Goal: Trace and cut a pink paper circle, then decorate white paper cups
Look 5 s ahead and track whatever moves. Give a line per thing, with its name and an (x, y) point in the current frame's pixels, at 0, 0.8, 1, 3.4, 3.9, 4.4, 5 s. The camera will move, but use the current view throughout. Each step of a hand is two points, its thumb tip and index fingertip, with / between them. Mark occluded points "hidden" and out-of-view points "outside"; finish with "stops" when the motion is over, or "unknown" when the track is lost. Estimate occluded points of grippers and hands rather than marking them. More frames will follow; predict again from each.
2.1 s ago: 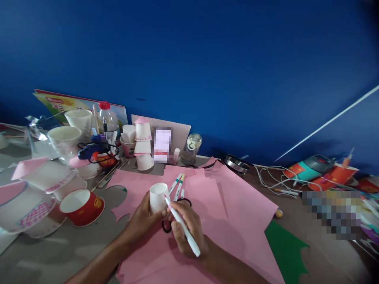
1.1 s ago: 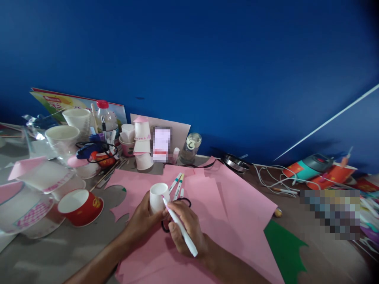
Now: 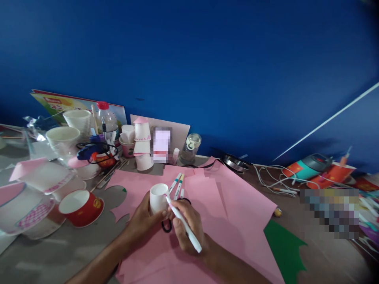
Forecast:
left hand: (171, 207)/(166, 198) (168, 207)/(165, 197) (168, 206)/(164, 198) (169, 208)/(165, 200) (168, 207)/(166, 198) (168, 207)/(164, 197) (163, 205)/(163, 196)

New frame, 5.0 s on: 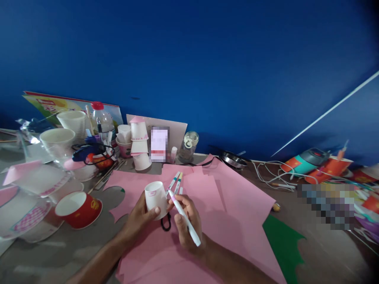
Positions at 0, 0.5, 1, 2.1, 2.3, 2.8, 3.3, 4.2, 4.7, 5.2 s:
white marker with pink tip: (184, 218) (178, 228) (176, 238) (177, 231) (178, 230) (178, 227) (178, 228) (179, 227) stops
left hand: (161, 204)/(162, 195) (164, 204)/(161, 193) (163, 203)/(163, 192) (165, 205)/(159, 191) (164, 203)/(159, 191) (151, 194)/(160, 190) (156, 198)/(160, 184) (157, 200)/(159, 186) (155, 196)/(162, 186) (155, 196)/(162, 187)
right hand: (178, 217)/(174, 198) (171, 232)/(166, 209) (167, 244)/(162, 217) (170, 232)/(166, 209) (170, 230)/(167, 208) (171, 228)/(167, 207) (170, 225)/(165, 206) (171, 226)/(164, 212) (172, 225)/(165, 214) (172, 225)/(164, 217)

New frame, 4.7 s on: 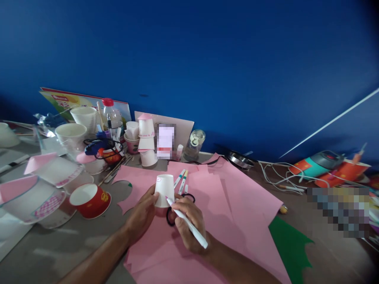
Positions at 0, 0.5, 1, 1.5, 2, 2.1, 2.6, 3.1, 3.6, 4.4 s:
white marker with pink tip: (188, 223) (188, 224) (188, 222) (187, 222) (188, 222) (187, 223) (189, 224) (189, 223) (189, 220) (192, 214)
right hand: (179, 219)/(172, 209) (178, 219)/(171, 211) (178, 217)/(171, 210) (178, 216)/(171, 209) (177, 216)/(170, 211) (177, 216)/(170, 212) (178, 217)/(171, 215) (178, 216)/(172, 210) (179, 213)/(173, 209) (183, 205)/(177, 203)

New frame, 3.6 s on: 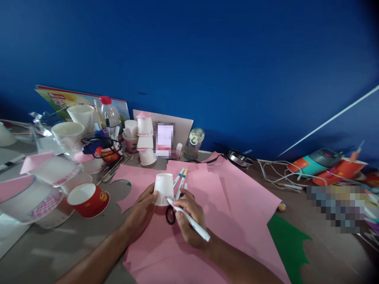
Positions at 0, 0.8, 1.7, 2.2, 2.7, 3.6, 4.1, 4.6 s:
white paper cup: (164, 189) (161, 188) (160, 186) (158, 185) (157, 182) (165, 192) (168, 195) (168, 196)
white marker with pink tip: (189, 219) (192, 213) (192, 211) (194, 211) (197, 200) (193, 206) (193, 207) (191, 210)
left hand: (161, 191)/(167, 181) (157, 187)/(165, 179) (155, 186)/(162, 181) (153, 184)/(160, 178) (150, 181)/(158, 175) (160, 191)/(170, 182) (175, 217)/(174, 190) (175, 216)/(174, 192)
right hand: (178, 212)/(172, 208) (183, 204)/(176, 202) (182, 204)/(176, 202) (186, 203)/(179, 198) (189, 191)/(186, 181) (184, 199)/(183, 185) (184, 199)/(183, 185) (180, 200)/(179, 187)

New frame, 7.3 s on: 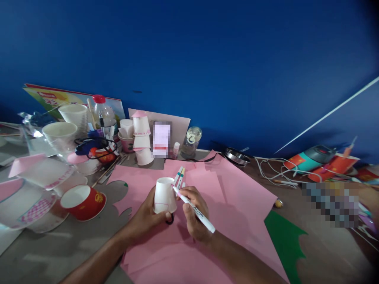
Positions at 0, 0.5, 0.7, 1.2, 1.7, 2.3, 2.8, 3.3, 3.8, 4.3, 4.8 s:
left hand: (174, 209)/(171, 189) (174, 210)/(170, 190) (174, 210)/(170, 190) (174, 211)/(171, 190) (170, 211)/(170, 188) (167, 212)/(172, 187) (165, 210)/(174, 192) (160, 208)/(171, 194) (166, 211)/(173, 195) stops
right hand: (187, 204)/(177, 194) (187, 203)/(178, 196) (188, 202)/(179, 198) (189, 199)/(181, 194) (190, 196)/(182, 190) (190, 198)/(182, 191) (191, 199)/(182, 192) (188, 208)/(179, 198) (186, 208)/(178, 197) (185, 209)/(177, 198) (189, 202)/(179, 195)

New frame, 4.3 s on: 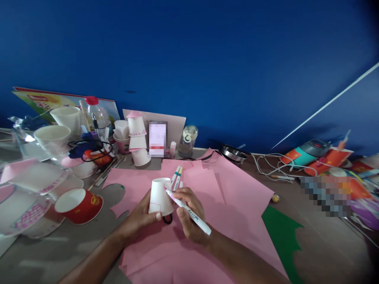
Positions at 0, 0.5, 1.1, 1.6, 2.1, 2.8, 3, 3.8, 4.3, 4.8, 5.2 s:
white marker with pink tip: (188, 211) (192, 208) (193, 208) (193, 208) (192, 207) (192, 208) (192, 208) (191, 207) (192, 208) (192, 205) (196, 205)
right hand: (180, 208)/(173, 198) (185, 202)/(175, 195) (186, 203)/(177, 194) (185, 202)/(177, 194) (185, 203)/(176, 194) (185, 203)/(175, 195) (184, 203)/(174, 195) (185, 202)/(175, 194) (185, 202)/(175, 194) (185, 201)/(177, 192) (190, 200)/(182, 189)

